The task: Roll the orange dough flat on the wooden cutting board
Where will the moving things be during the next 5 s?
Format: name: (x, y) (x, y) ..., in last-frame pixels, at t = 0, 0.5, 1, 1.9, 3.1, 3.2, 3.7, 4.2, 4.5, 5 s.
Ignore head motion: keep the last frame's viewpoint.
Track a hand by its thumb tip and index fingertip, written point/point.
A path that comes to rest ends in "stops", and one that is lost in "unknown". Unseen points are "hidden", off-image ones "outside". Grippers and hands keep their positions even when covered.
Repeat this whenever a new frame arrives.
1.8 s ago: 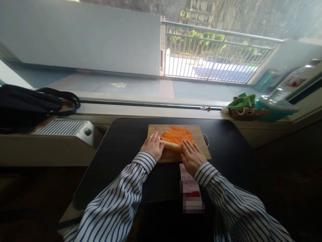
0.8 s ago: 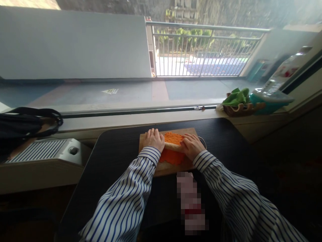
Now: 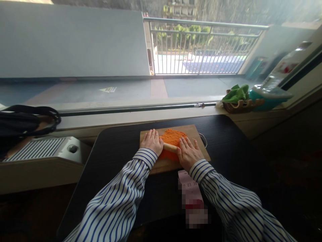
wooden rolling pin: (170, 147) (169, 151) (172, 146) (167, 153) (168, 151) (168, 152) (163, 156) (170, 151) (167, 154) (163, 155)
left hand: (160, 139)/(157, 132) (159, 143)/(155, 135) (163, 136)/(160, 129) (159, 146)/(157, 137) (160, 142)/(157, 136) (159, 144)/(157, 137) (155, 152)/(153, 143) (161, 140)/(159, 134) (158, 145)/(157, 138) (157, 155)/(154, 147)
right hand: (178, 148)/(180, 139) (176, 157)/(178, 145) (179, 146)/(180, 137) (175, 163)/(175, 150) (175, 156)/(175, 145) (175, 159)/(175, 146) (173, 170)/(171, 155) (177, 152)/(176, 142) (175, 159)/(173, 147) (175, 163)/(171, 153)

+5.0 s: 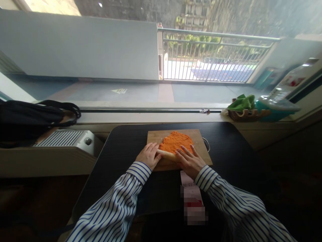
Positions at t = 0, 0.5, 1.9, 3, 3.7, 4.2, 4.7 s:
wooden rolling pin: (167, 155) (175, 149) (181, 152) (180, 150) (182, 153) (177, 147) (180, 154)
left hand: (162, 153)/(159, 146) (171, 154)/(166, 151) (177, 153)/(171, 143) (174, 147)/(169, 139) (179, 155)/(175, 145) (170, 140)/(165, 133) (178, 154)/(172, 143)
right hand: (178, 162)/(175, 153) (187, 146)/(182, 143) (184, 141)/(181, 131) (180, 138)/(177, 128) (186, 146)/(184, 136) (178, 133)/(176, 124) (184, 145)/(182, 135)

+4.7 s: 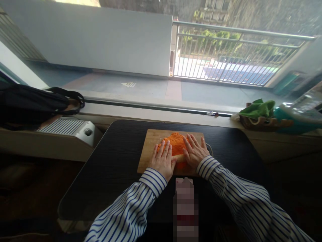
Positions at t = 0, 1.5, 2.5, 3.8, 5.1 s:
wooden rolling pin: (178, 159) (176, 152) (174, 150) (172, 143) (175, 147)
left hand: (176, 158)/(171, 145) (171, 145)/(165, 135) (169, 149)/(164, 139) (165, 134)/(159, 128) (169, 144)/(164, 134)
right hand: (184, 149)/(184, 138) (177, 137)/(176, 127) (180, 141)/(180, 132) (174, 127)/(174, 121) (179, 138)/(178, 130)

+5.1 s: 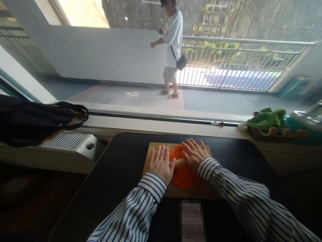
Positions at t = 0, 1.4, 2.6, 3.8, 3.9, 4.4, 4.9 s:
wooden rolling pin: (180, 163) (178, 155) (182, 161) (184, 172) (185, 174) (180, 161) (184, 172)
left hand: (174, 159)/(168, 148) (170, 146)/(165, 139) (178, 158)/(174, 148) (179, 174)/(179, 163) (180, 178)/(180, 166) (176, 155)/(173, 147) (178, 173)/(176, 161)
right hand: (184, 152)/(183, 143) (177, 138)/(176, 132) (186, 152)/(185, 144) (192, 170)/(189, 158) (193, 173)/(190, 161) (185, 152)/(185, 143) (192, 170)/(190, 158)

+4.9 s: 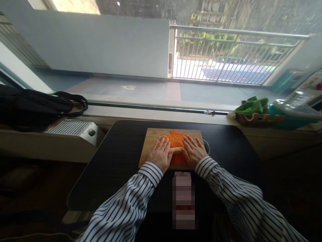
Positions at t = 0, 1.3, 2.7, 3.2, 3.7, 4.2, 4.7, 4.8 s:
wooden rolling pin: (177, 151) (178, 157) (176, 143) (176, 143) (176, 143) (176, 142) (177, 149) (176, 150)
left hand: (172, 151)/(171, 142) (174, 163)/(174, 151) (172, 135)/(170, 128) (173, 136)/(169, 130) (173, 134)/(170, 127) (173, 133)/(169, 126) (174, 151)/(173, 140) (171, 153)/(169, 142)
right hand: (183, 149)/(182, 140) (186, 161)/(184, 149) (179, 134)/(180, 127) (180, 134)/(181, 127) (179, 132)/(180, 125) (179, 131)/(180, 125) (184, 147)/(184, 138) (184, 150)/(185, 139)

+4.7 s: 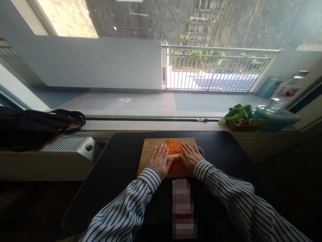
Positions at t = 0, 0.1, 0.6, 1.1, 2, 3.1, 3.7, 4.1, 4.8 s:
wooden rolling pin: (174, 157) (173, 158) (172, 164) (167, 163) (162, 160) (166, 154) (164, 158) (166, 155) (168, 152)
left hand: (172, 159)/(170, 149) (168, 162)/(166, 151) (158, 169)/(161, 162) (152, 168)/(154, 160) (152, 148)/(150, 143) (159, 138)/(159, 132) (156, 145)/(155, 138) (160, 139)/(160, 132) (162, 135)/(162, 130)
right hand: (180, 155)/(180, 146) (181, 158)/(181, 147) (188, 165)/(184, 158) (183, 163)/(179, 159) (171, 163)/(170, 157) (175, 151)/(173, 148) (171, 160)/(170, 153) (175, 152)/(174, 148) (177, 147)/(176, 143)

